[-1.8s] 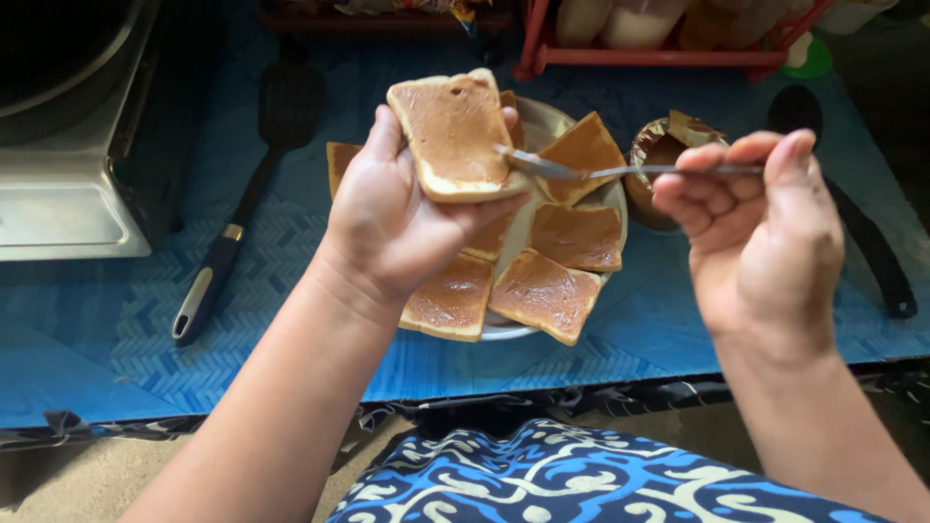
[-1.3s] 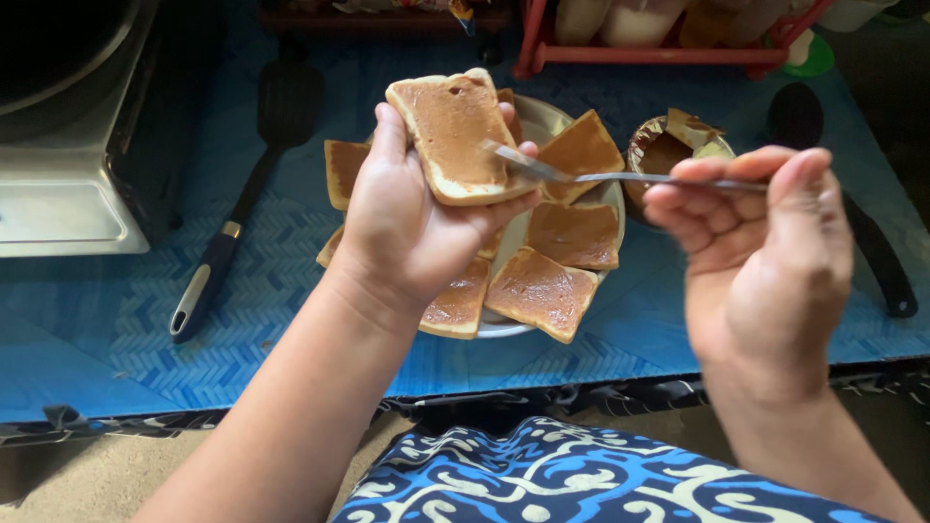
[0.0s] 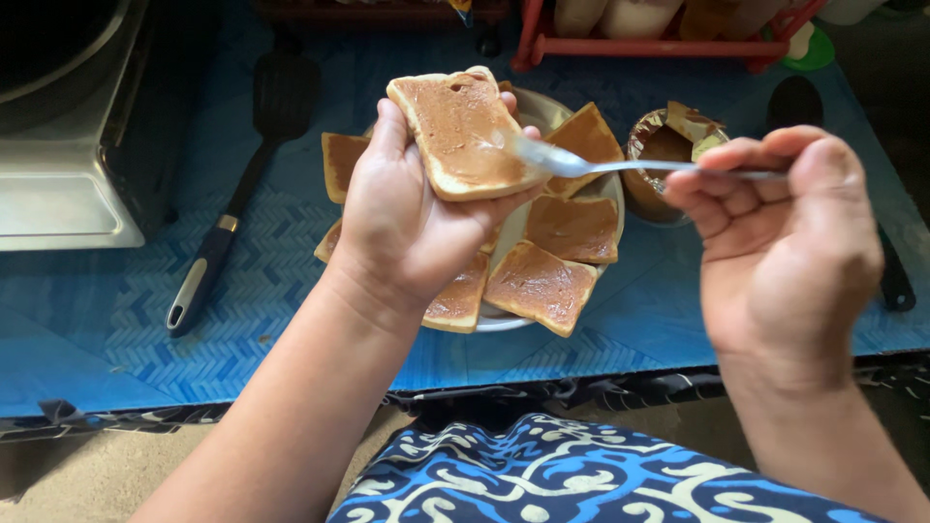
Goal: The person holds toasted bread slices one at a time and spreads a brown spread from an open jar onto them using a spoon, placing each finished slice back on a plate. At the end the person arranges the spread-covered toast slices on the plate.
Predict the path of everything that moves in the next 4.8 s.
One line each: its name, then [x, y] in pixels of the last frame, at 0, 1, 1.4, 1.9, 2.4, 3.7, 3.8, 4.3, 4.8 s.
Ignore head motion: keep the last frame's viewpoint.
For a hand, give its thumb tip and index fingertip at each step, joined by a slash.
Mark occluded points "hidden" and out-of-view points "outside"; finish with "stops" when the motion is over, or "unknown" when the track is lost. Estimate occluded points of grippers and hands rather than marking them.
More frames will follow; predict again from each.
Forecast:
toast slice with brown spread and a small hole: [464, 134] [437, 134] [439, 133] [476, 145] [547, 165] [499, 165] [500, 161] [505, 164] [499, 159]
metal spoon: [650, 164] [765, 150] [756, 166] [824, 75] [663, 118] [647, 136] [674, 111] [666, 131] [654, 144]
left hand: [386, 95]/[481, 73] [357, 99]/[449, 78] [359, 102]/[448, 76] [402, 108]/[484, 91] [465, 108]/[562, 103] [427, 121]/[512, 107] [430, 121]/[515, 105] [435, 129]/[515, 110] [427, 129]/[507, 108]
right hand: [833, 152]/[774, 168] [844, 111]/[810, 123] [877, 136]/[825, 136] outside/[904, 104] [769, 80]/[741, 108] [863, 129]/[759, 159] [886, 116]/[782, 143] [862, 172]/[760, 180] [826, 152]/[733, 149]

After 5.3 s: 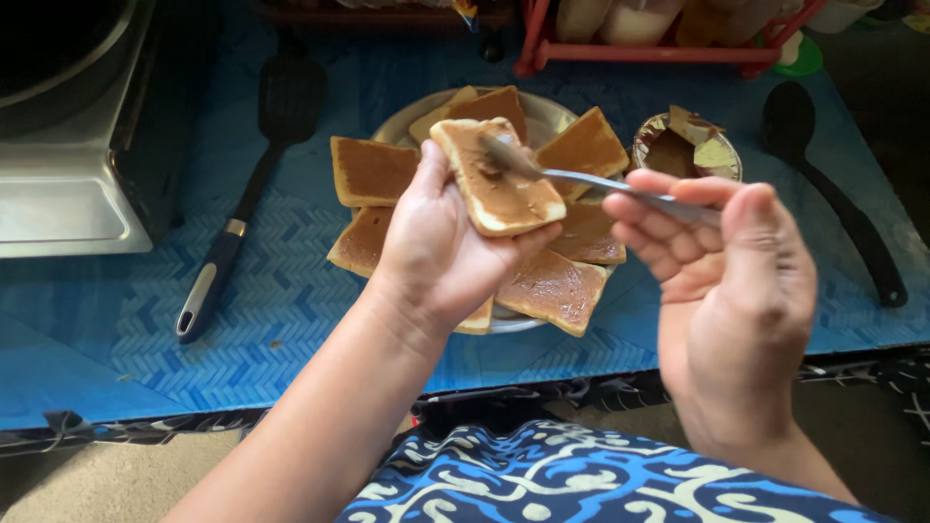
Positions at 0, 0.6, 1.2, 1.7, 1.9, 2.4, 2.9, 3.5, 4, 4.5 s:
toast slice with brown spread and a small hole: [497, 176] [488, 163] [494, 168] [489, 162] [501, 158] [478, 150] [497, 155] [459, 139] [457, 139] [446, 140]
metal spoon: [613, 185] [640, 167] [611, 181] [622, 186] [680, 142] [617, 187] [607, 164] [641, 172] [657, 172] [679, 161]
left hand: [426, 142]/[506, 125] [418, 135]/[503, 116] [429, 134]/[515, 123] [430, 125]/[516, 121] [437, 117]/[524, 109] [411, 114]/[493, 100] [433, 118]/[520, 116] [397, 111]/[479, 92] [390, 111]/[478, 94] [377, 108]/[461, 88]
right hand: [780, 185]/[695, 200] [799, 171]/[711, 181] [803, 172]/[710, 196] [804, 143]/[731, 176] [858, 98]/[774, 135] [791, 143]/[715, 168] [774, 112]/[705, 139] [808, 151]/[736, 171] [784, 154]/[757, 159] [825, 160]/[785, 168]

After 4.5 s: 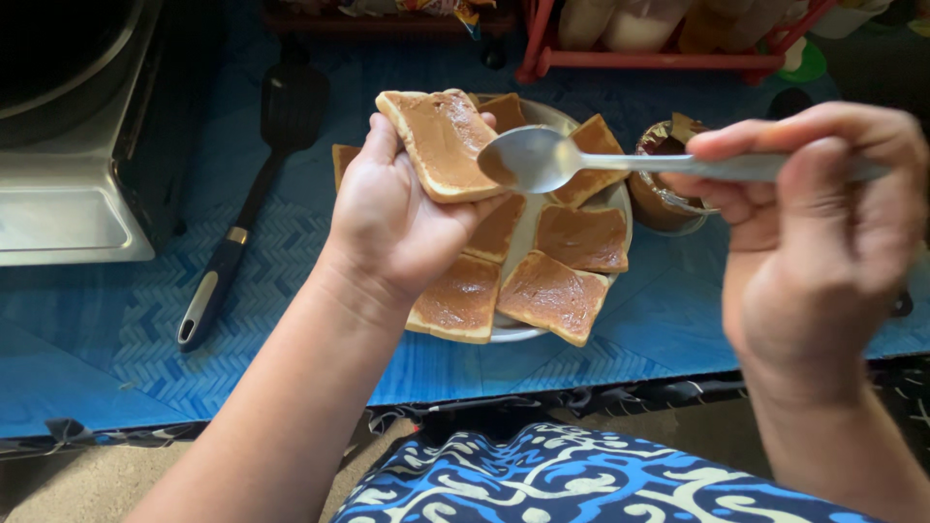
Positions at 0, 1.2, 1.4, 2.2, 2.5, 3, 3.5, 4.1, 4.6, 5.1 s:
toast slice with brown spread and a small hole: [448, 144] [484, 152] [494, 150] [506, 168] [505, 173] [510, 170] [510, 169] [531, 193] [501, 168] [485, 167]
metal spoon: [680, 164] [716, 114] [730, 108] [726, 59] [706, 99] [687, 116] [698, 154] [678, 58] [670, 141] [684, 110]
left hand: [379, 111]/[463, 92] [411, 114]/[498, 102] [419, 107]/[512, 100] [434, 122]/[523, 117] [434, 128]/[520, 125] [434, 122]/[523, 116] [438, 121]/[534, 107] [468, 139]/[573, 139] [423, 122]/[535, 119] [404, 117]/[519, 116]
right hand: [826, 163]/[786, 171] [871, 117]/[821, 133] [894, 125]/[839, 140] [899, 71]/[843, 91] [879, 86]/[824, 104] [868, 118]/[809, 131] [904, 118]/[844, 141] [856, 48]/[802, 71] [846, 101]/[790, 125] [855, 86]/[796, 109]

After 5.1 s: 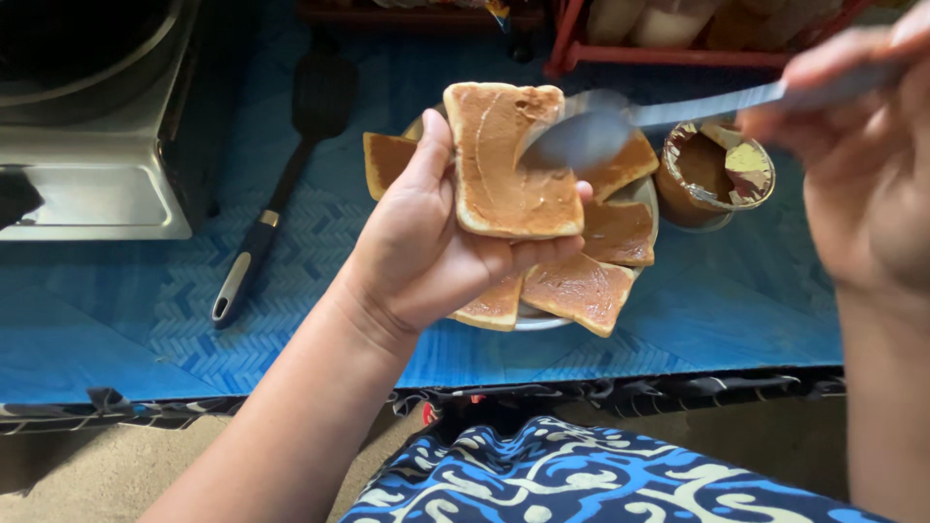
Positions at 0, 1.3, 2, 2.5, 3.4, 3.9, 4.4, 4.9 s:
toast slice with brown spread and a small hole: [513, 160] [541, 172] [517, 143] [508, 135] [506, 127] stops
metal spoon: [719, 105] [736, 94] [696, 119] [688, 163] [678, 176] [694, 178] [753, 146] [744, 138]
left hand: [433, 108]/[549, 108] [480, 129]/[572, 128] [451, 121]/[534, 101] [450, 105]/[536, 88] [442, 97]/[533, 79] [435, 94]/[530, 78] stops
right hand: [905, 80]/[840, 104] [912, 96]/[847, 107] [887, 117]/[803, 155] [905, 130]/[824, 177] [890, 136]/[813, 184] [913, 144]/[832, 189] outside/[875, 180] outside/[866, 168]

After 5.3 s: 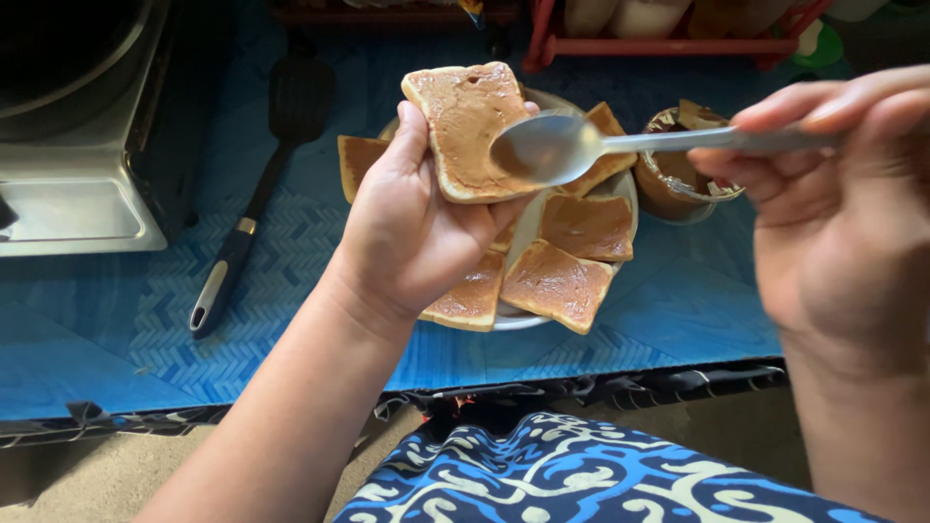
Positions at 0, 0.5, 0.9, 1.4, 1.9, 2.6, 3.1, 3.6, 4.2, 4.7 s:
toast slice with brown spread and a small hole: [475, 132] [520, 152] [545, 171] [524, 155] [510, 146] [533, 145] [509, 154] [490, 161] [484, 145] [486, 142]
metal spoon: [680, 141] [664, 122] [681, 107] [747, 50] [726, 68] [672, 117] [722, 80] [678, 132] [700, 109] [721, 97]
left hand: [406, 102]/[498, 83] [444, 108]/[551, 104] [472, 117]/[591, 119] [458, 114]/[558, 111] [442, 112]/[534, 109] [452, 107]/[556, 103] [444, 125]/[532, 116] [427, 132]/[511, 123] [421, 118]/[506, 108] [425, 112]/[509, 104]
right hand: [891, 125]/[822, 156] [860, 102]/[797, 137] [870, 87]/[805, 126] [898, 77]/[829, 118] [887, 76]/[819, 121] [745, 103]/[728, 128] [872, 89]/[825, 122] [852, 113]/[795, 143] [891, 91]/[820, 119] [911, 100]/[845, 127]

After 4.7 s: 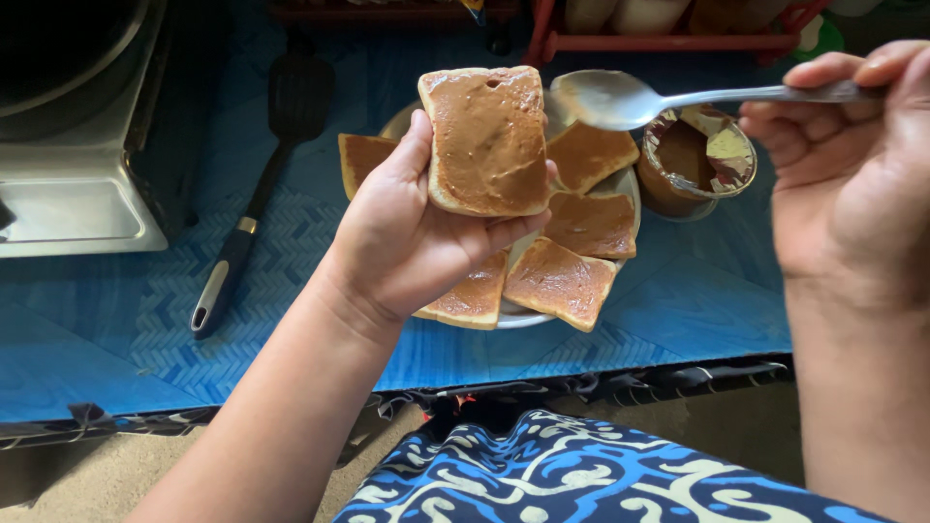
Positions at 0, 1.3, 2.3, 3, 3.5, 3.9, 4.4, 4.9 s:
toast slice with brown spread and a small hole: [485, 141] [483, 131] [460, 121] [454, 116] [455, 113] [449, 114] [445, 120] [485, 136]
metal spoon: [722, 94] [692, 81] [653, 196] [656, 183] [649, 168] [644, 163] [677, 122] [668, 135]
left hand: [423, 110]/[509, 102] [417, 102]/[504, 88] [401, 96]/[494, 73] [390, 93]/[483, 72] [391, 93]/[480, 70] [385, 95]/[476, 70] [384, 100]/[475, 78] [423, 108]/[514, 97]
right hand: [914, 98]/[847, 124] [889, 97]/[806, 132] [872, 179]/[770, 213] [870, 172]/[781, 213] [873, 180]/[799, 199] [855, 157]/[783, 184] [867, 120]/[799, 148] [880, 88]/[802, 121]

